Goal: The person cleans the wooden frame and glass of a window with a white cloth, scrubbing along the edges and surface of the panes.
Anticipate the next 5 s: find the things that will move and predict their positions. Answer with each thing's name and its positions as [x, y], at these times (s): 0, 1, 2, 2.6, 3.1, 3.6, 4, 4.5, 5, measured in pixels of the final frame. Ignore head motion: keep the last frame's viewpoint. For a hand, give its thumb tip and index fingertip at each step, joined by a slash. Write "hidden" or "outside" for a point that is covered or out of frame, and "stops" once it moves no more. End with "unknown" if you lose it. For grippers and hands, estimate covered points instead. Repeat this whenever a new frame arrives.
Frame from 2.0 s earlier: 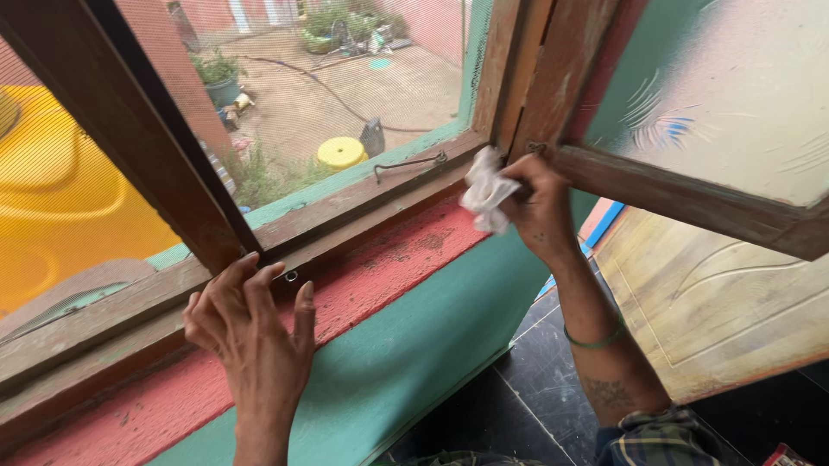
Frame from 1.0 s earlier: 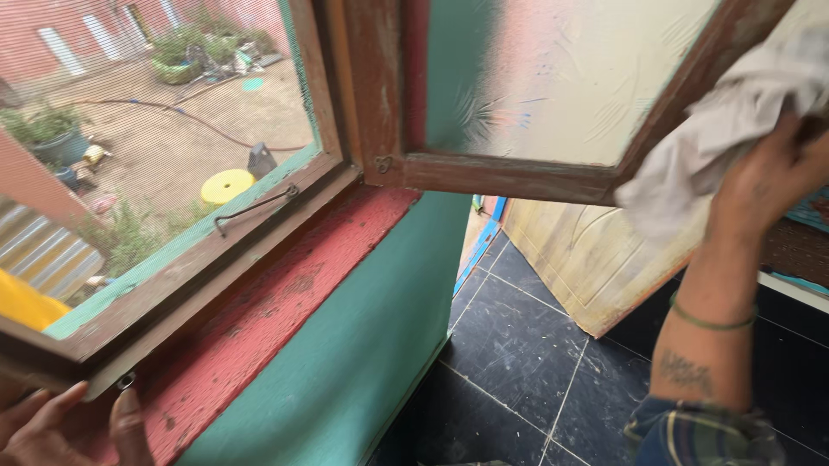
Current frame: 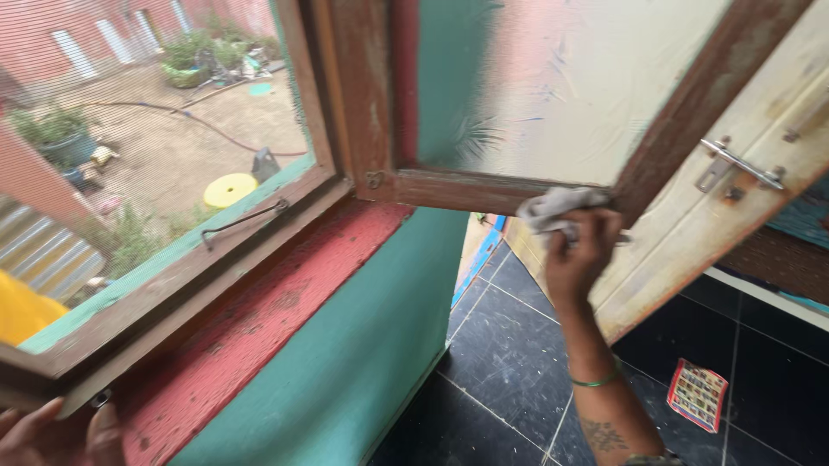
white cloth: [560, 211] [341, 42] [376, 184] [319, 176] [308, 180] [234, 301] [238, 305] [215, 362] [233, 313]
right hand: [566, 228]/[568, 216] [348, 88]/[334, 76] [349, 175]/[353, 165] [324, 174]/[311, 156] [317, 194]/[302, 173] [271, 299]/[249, 278] [257, 306]/[250, 289] [255, 350]/[229, 344] [256, 335]/[232, 321]

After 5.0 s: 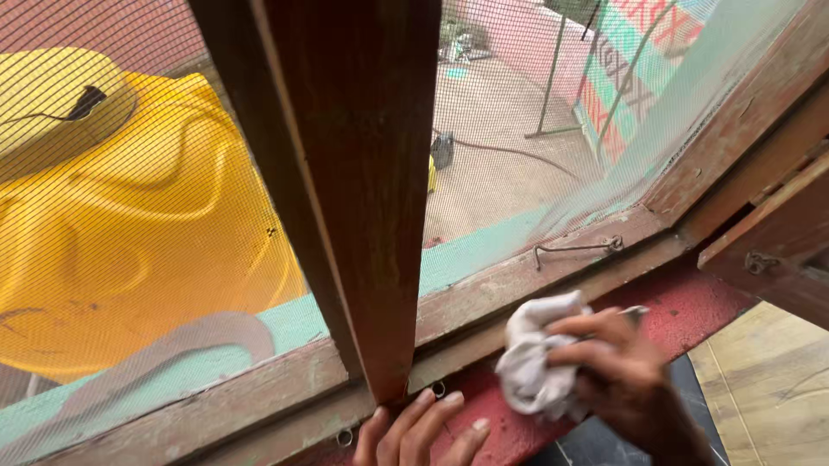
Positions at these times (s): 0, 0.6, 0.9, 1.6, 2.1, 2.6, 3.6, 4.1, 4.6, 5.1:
white cloth: [544, 355] [471, 357] [584, 325] [422, 432] outside outside outside outside outside outside
left hand: [477, 446]/[474, 420] [466, 439]/[465, 420] outside/[457, 416] outside outside outside outside outside outside outside
right hand: [559, 389]/[549, 367] [501, 416]/[482, 402] [598, 354]/[593, 328] [456, 454]/[455, 427] outside/[427, 458] outside outside outside outside outside

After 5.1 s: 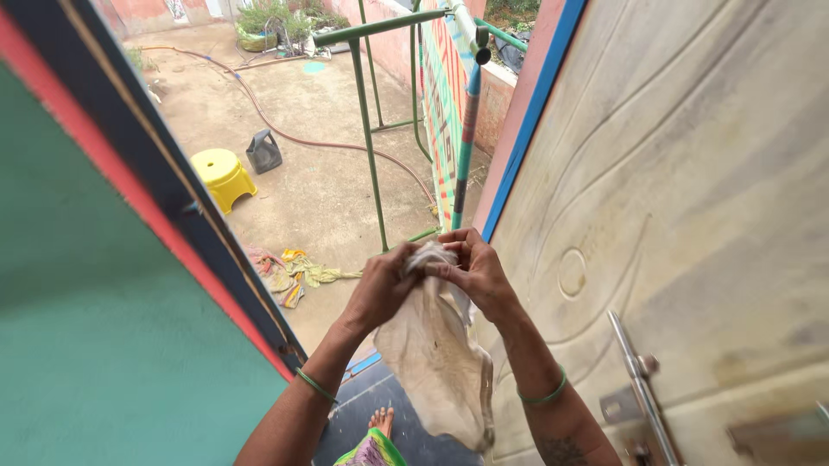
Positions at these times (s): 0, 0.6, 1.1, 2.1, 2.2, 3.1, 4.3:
white cloth: [437, 347] [470, 167] [450, 82] [417, 61] [414, 68] [370, 81] [381, 115]
left hand: [433, 277]/[429, 251] [472, 113]/[470, 99] [416, 41]/[428, 45] outside/[362, 2] outside/[363, 9] [295, 21]/[291, 12] [270, 106]/[269, 96]
right hand: [431, 273]/[438, 249] [488, 105]/[480, 109] [474, 67]/[468, 68] [466, 59]/[446, 70] [456, 71]/[441, 76] [424, 85]/[411, 83] [462, 80]/[459, 71]

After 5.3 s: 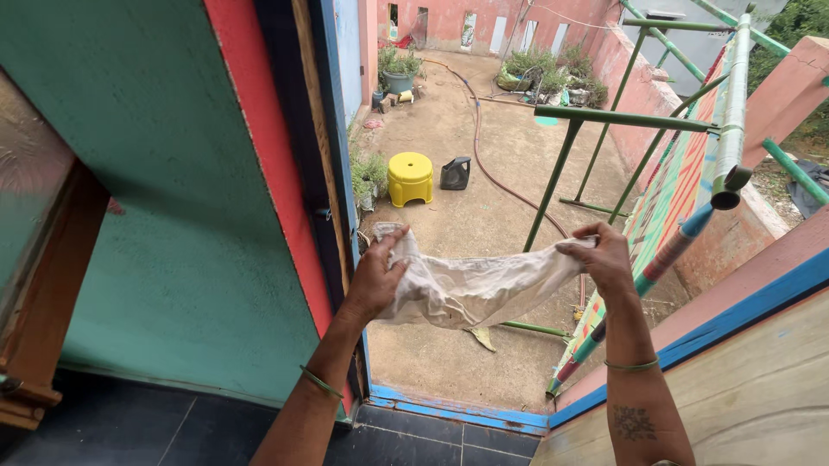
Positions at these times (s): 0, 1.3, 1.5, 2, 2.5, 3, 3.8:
white cloth: [477, 282] outside outside outside outside outside outside
left hand: [410, 261]/[409, 226] outside outside outside outside outside outside
right hand: [558, 243]/[564, 235] outside outside outside outside outside outside

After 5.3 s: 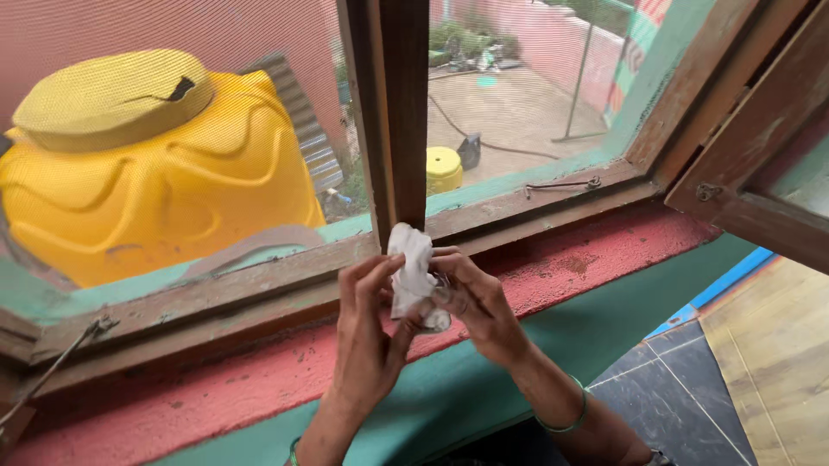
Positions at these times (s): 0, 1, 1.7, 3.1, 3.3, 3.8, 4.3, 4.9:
white cloth: [414, 276] [386, 203] [442, 153] [397, 275] [398, 292] [445, 300] [465, 282] [467, 267]
left hand: [427, 312]/[399, 257] [387, 232]/[371, 200] [415, 197]/[427, 155] [374, 295]/[384, 268] [371, 289]/[377, 273] [432, 297]/[422, 284] [437, 297]/[415, 267] [449, 302]/[433, 274]
right hand: [436, 292]/[433, 270] [485, 224]/[491, 215] [484, 229]/[488, 218] [481, 237]/[482, 228] [486, 232]/[486, 226] [492, 270]/[491, 241] [485, 272]/[473, 261] [489, 269]/[477, 255]

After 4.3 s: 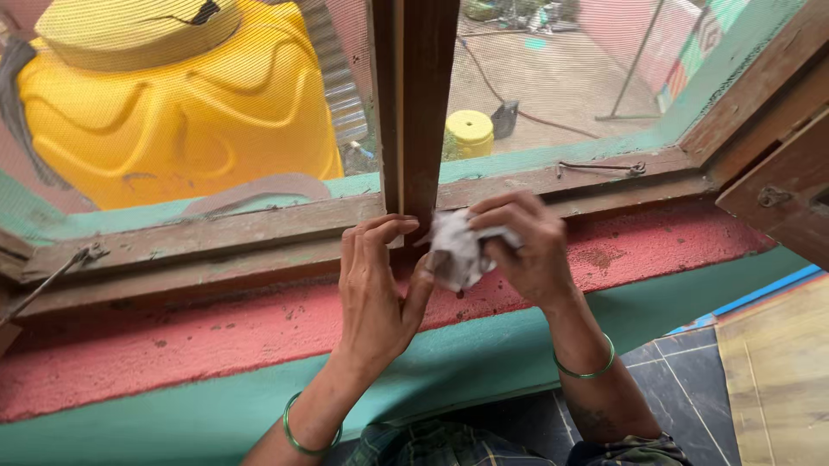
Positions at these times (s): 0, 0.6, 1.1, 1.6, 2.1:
white cloth: [461, 246] [467, 231] [720, 154] [667, 203] [642, 233]
left hand: [426, 257]/[406, 221] [439, 264]/[426, 231] [440, 265]/[423, 234] stops
right hand: [485, 238]/[473, 224] [491, 236]/[480, 219] [726, 181]/[728, 163] [700, 204]/[696, 186] [672, 240]/[671, 226]

